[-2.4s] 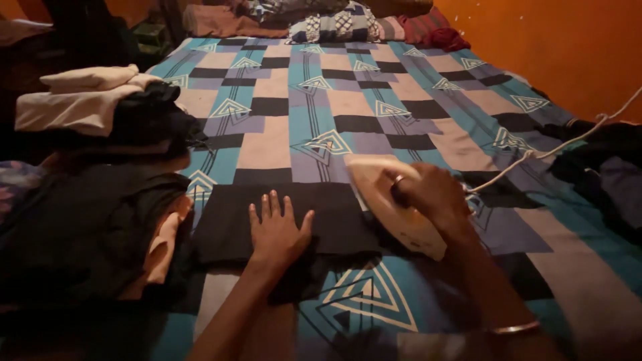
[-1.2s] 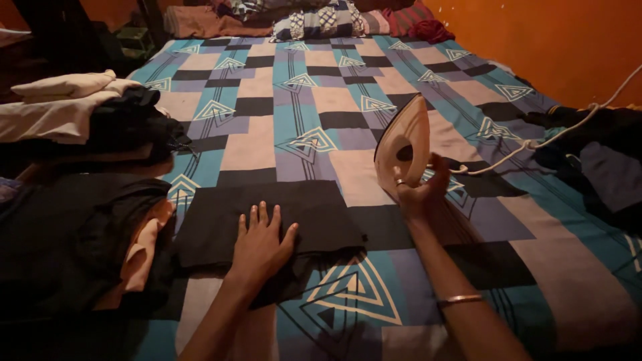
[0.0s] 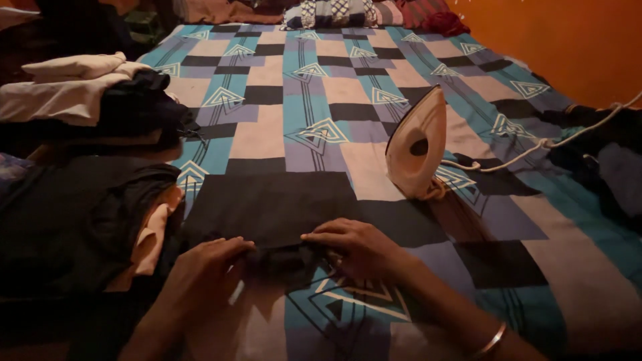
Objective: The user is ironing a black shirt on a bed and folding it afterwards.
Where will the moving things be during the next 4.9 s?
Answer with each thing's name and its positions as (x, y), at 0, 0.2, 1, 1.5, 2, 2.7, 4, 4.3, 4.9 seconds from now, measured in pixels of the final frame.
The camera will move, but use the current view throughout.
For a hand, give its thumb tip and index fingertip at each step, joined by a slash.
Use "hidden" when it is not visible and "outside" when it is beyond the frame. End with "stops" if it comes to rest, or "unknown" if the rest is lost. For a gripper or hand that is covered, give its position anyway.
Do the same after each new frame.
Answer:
white electric iron: (416, 145) (416, 145) (416, 145) (416, 145) (416, 145) (419, 145) (292, 231) (280, 233) (278, 229)
black shirt: (271, 221) (273, 223) (275, 209) (277, 212) (230, 209) stops
left hand: (243, 268)/(251, 251) (253, 255)/(255, 243) (253, 220)/(233, 212) (270, 246)/(267, 217) (280, 235)/(273, 206) (293, 235)/(284, 205) (232, 247)/(218, 222) (224, 248)/(210, 220) (223, 244)/(210, 223)
right hand: (333, 258)/(304, 237) (319, 262)/(299, 239) (307, 220)/(310, 204) (303, 254)/(303, 220) (358, 219)/(367, 183) (415, 171)/(430, 168) (285, 220)/(286, 198) (273, 223)/(278, 206) (265, 225)/(280, 205)

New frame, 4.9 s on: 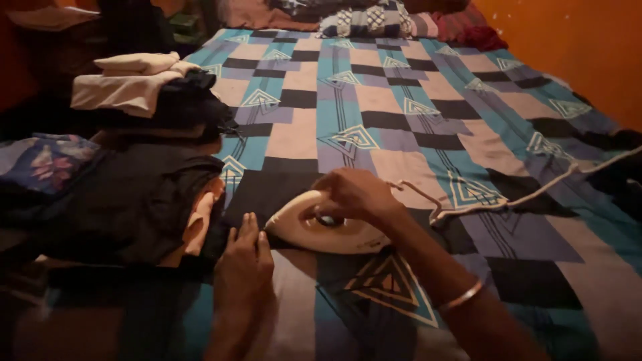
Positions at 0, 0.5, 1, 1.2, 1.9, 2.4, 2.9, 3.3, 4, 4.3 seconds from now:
white electric iron: (325, 223) (324, 226) (320, 223) (323, 240) (328, 227) (325, 229) (342, 262) (433, 226) (444, 158) (442, 157)
left hand: (263, 235)/(250, 214) (253, 227)/(247, 212) (253, 226)/(247, 213) (257, 229)/(249, 214) (262, 229)/(250, 214) (259, 229)/(251, 215) (256, 230)/(252, 213) (295, 256)/(290, 225) (322, 262)/(315, 229) (357, 256)/(350, 222)
right hand: (306, 220)/(319, 203) (316, 221)/(311, 202) (308, 216)/(314, 196) (317, 232)/(317, 213) (326, 217)/(328, 204) (314, 222)/(324, 208) (340, 255)/(338, 237) (421, 218)/(426, 200) (427, 169)/(437, 156) (426, 178)/(435, 170)

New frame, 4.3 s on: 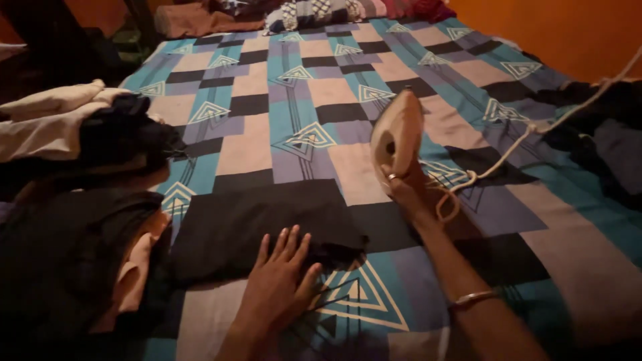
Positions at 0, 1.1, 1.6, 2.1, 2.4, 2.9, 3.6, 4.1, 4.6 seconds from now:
black shirt: (266, 231) (264, 233) (261, 230) (264, 228) (261, 233) (237, 228) (215, 236) (209, 226) (240, 226)
left hand: (318, 269)/(307, 234) (336, 257)/(333, 233) (323, 242)/(324, 228) (342, 262)/(328, 242) (340, 261)/(322, 219) (271, 233)/(261, 195) (186, 242)/(186, 233) (178, 242)/(185, 247) (233, 244)/(232, 245)
right hand: (386, 168)/(394, 158) (332, 209)/(353, 189) (327, 200)/(345, 215) (320, 203)/(337, 202) (320, 193)/(331, 203) (269, 157)/(273, 156) (185, 212)/(189, 209) (247, 202)/(278, 193) (258, 209)/(266, 206)

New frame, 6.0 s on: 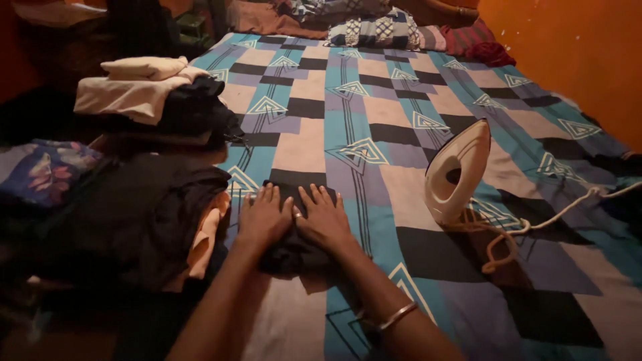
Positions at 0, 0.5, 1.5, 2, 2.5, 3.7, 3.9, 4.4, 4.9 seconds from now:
white electric iron: (456, 172) (456, 172) (456, 173) (362, 188) (302, 217) (308, 245) (310, 234) (313, 188) (350, 242)
left hand: (292, 202)/(277, 185) (296, 196)/(287, 180) (329, 261)/(310, 220) (286, 274)/(261, 242) (279, 268)/(252, 243) (252, 274)/(242, 240) (255, 274)/(244, 238) (274, 277)/(263, 245) (269, 277)/(260, 243)
right hand: (296, 212)/(302, 186) (307, 201)/(318, 185) (440, 194)/(456, 190) (370, 178)/(368, 172) (276, 208)/(307, 200) (280, 237)/(314, 231) (283, 218)/(315, 215) (288, 168)/(308, 162) (327, 223)/(353, 229)

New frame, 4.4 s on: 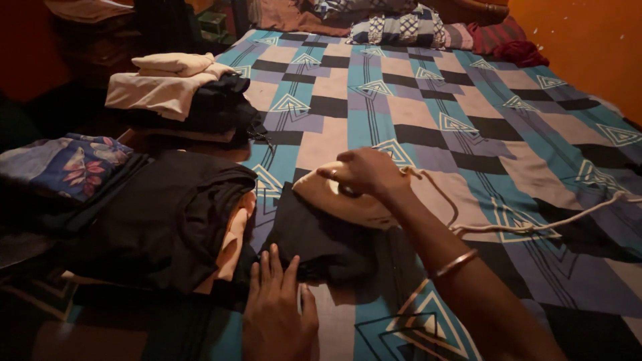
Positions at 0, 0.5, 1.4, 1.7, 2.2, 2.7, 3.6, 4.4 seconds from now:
white electric iron: (346, 195) (384, 255) (481, 179) (477, 182) (483, 180) (450, 167) stops
black shirt: (316, 236) (316, 236) (316, 236) (316, 236) (316, 236) (325, 233) (313, 201) (160, 224)
left hand: (303, 286)/(292, 252) (298, 287)/(290, 250) (363, 231)/(341, 204) (364, 236)/(339, 208) (331, 214)/(339, 198) (317, 212)/(277, 198) (283, 164)/(289, 172) (139, 186)/(112, 175)
right hand: (321, 172)/(341, 167) (364, 234)/(389, 241) (507, 181)/(506, 176) (477, 197)/(493, 190) (470, 209)/(523, 193) (376, 230)/(396, 213) (346, 157)/(325, 161) (184, 188)/(170, 203)

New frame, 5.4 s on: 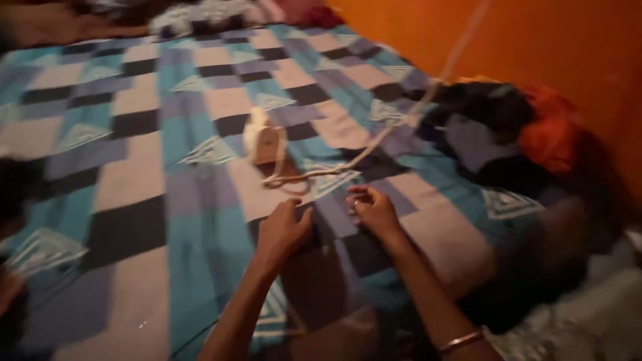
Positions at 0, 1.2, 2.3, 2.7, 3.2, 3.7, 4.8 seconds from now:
gray-purple garment: (476, 143) (517, 115) (573, 109) outside outside (579, 99) outside
crumpled black garment: (487, 105) (487, 105) (487, 105) (502, 123) (521, 119) (541, 161) (574, 145)
left hand: (313, 209)/(301, 200) (507, 148)/(488, 128) (544, 109)/(540, 127) (528, 139)/(525, 111) (547, 106)/(579, 43) (524, 103)/(524, 76) (503, 100)/(488, 88)
right hand: (356, 203)/(350, 192) (511, 163)/(548, 142) (575, 119)/(568, 132) (592, 117)/(570, 142) outside/(641, 85) (578, 107)/(554, 117) outside

